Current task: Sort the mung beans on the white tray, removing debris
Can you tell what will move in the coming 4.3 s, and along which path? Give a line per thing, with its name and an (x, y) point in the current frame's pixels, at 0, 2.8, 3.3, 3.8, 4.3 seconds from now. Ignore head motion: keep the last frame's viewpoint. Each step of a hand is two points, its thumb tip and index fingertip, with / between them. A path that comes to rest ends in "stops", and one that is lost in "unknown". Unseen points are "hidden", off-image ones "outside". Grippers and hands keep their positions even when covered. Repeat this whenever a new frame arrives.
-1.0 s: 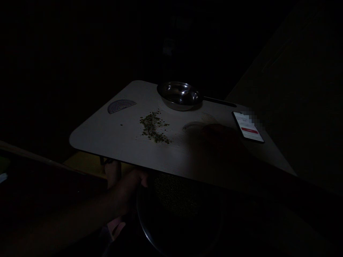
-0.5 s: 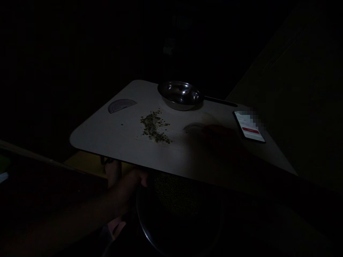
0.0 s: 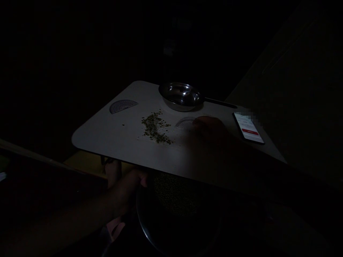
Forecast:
large steel plate of mung beans: (178, 207) (166, 213) outside (211, 214) (208, 211)
clear plastic protractor: (186, 124) (195, 145) (204, 147) hidden hidden
left hand: (148, 183)/(145, 179) (136, 191)/(136, 183) (111, 224)/(126, 219) (157, 192)/(162, 180) (166, 183)/(165, 176)
right hand: (196, 124)/(194, 127) (207, 149)/(201, 143) (215, 149)/(212, 146) (230, 196)/(217, 194) (208, 179)/(200, 178)

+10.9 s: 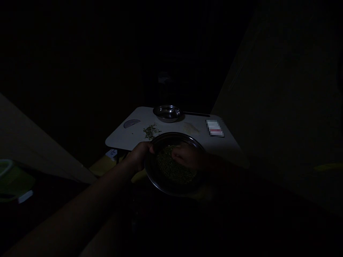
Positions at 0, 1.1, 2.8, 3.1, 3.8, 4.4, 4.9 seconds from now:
right hand: (174, 159)/(174, 160) (177, 155)/(178, 157) (185, 122)/(182, 123) (195, 127)/(194, 129) (193, 122)/(191, 124) (174, 151)/(172, 154) (172, 158)/(170, 161)

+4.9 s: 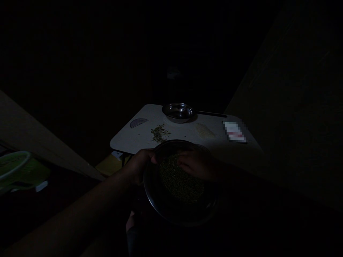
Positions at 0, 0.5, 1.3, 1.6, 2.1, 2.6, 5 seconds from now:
left hand: (156, 163)/(166, 154) (158, 163)/(160, 161) unknown

